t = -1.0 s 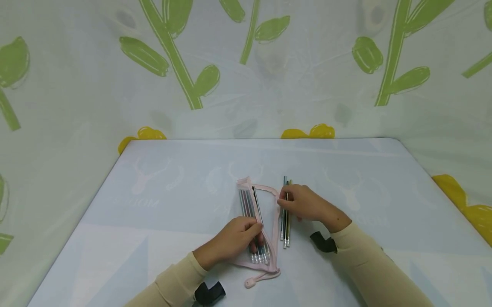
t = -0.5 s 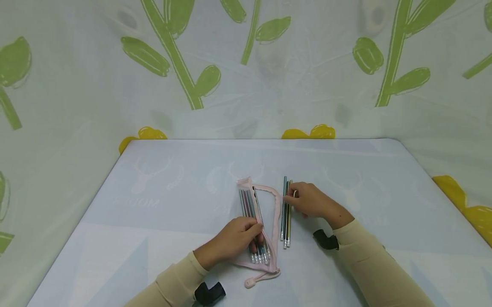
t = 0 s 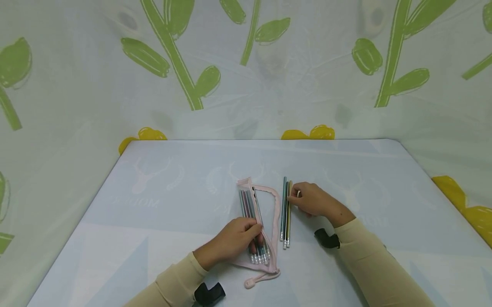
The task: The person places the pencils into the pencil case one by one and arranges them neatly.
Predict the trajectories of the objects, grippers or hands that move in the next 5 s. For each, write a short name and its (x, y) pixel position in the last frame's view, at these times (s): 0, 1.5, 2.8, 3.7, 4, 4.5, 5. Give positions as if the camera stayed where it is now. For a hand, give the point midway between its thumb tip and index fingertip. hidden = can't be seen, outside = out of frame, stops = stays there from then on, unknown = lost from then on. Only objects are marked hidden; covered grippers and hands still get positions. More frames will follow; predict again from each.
yellow pencil: (290, 214) (294, 215) (296, 214) (283, 205) (279, 204) (275, 207) (273, 208)
right hand: (290, 202) (294, 206) (294, 203) (283, 197) (278, 195) (272, 197) (270, 195)

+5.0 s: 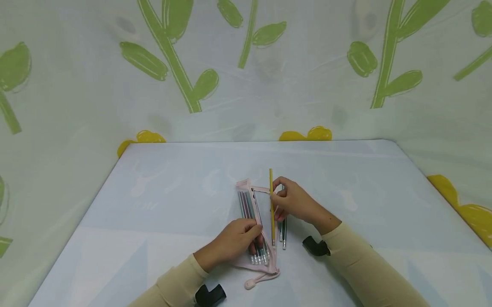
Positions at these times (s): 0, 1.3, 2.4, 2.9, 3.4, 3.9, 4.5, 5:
yellow pencil: (272, 209) (267, 221) (264, 224) stops
right hand: (269, 195) (263, 209) (259, 206) (262, 206) (270, 198) (277, 195) (282, 197) (285, 200)

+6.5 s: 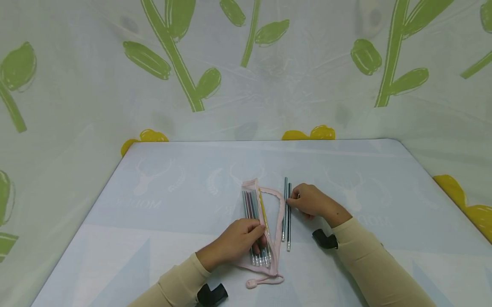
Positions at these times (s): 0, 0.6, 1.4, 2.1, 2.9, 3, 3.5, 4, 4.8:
black striped pencil: (290, 217) (291, 217) (294, 210) (288, 201) (277, 207) (276, 210) (273, 217) (270, 222) (272, 225)
right hand: (290, 206) (291, 207) (289, 198) (281, 186) (275, 188) (274, 191) (270, 199) (266, 200) (262, 203)

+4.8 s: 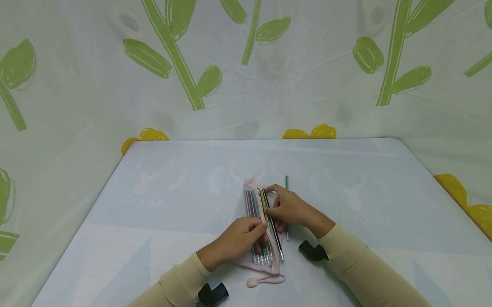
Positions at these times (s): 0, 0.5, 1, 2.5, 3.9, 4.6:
right hand: (263, 202) (263, 202) (260, 207) (281, 197) (287, 199) (291, 205)

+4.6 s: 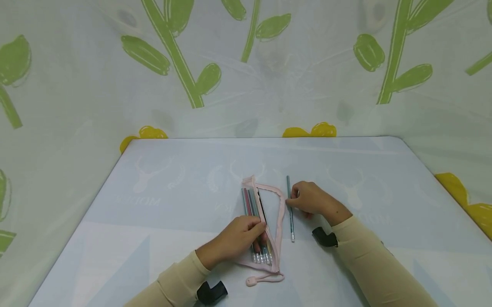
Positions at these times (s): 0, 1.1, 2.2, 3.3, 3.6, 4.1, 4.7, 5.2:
teal striped pencil: (291, 209) (290, 202) (276, 205) (270, 219) (269, 220) (269, 221) (269, 222) (265, 225)
right hand: (291, 204) (290, 196) (274, 199) (266, 212) (265, 214) (265, 214) (271, 209) (284, 206)

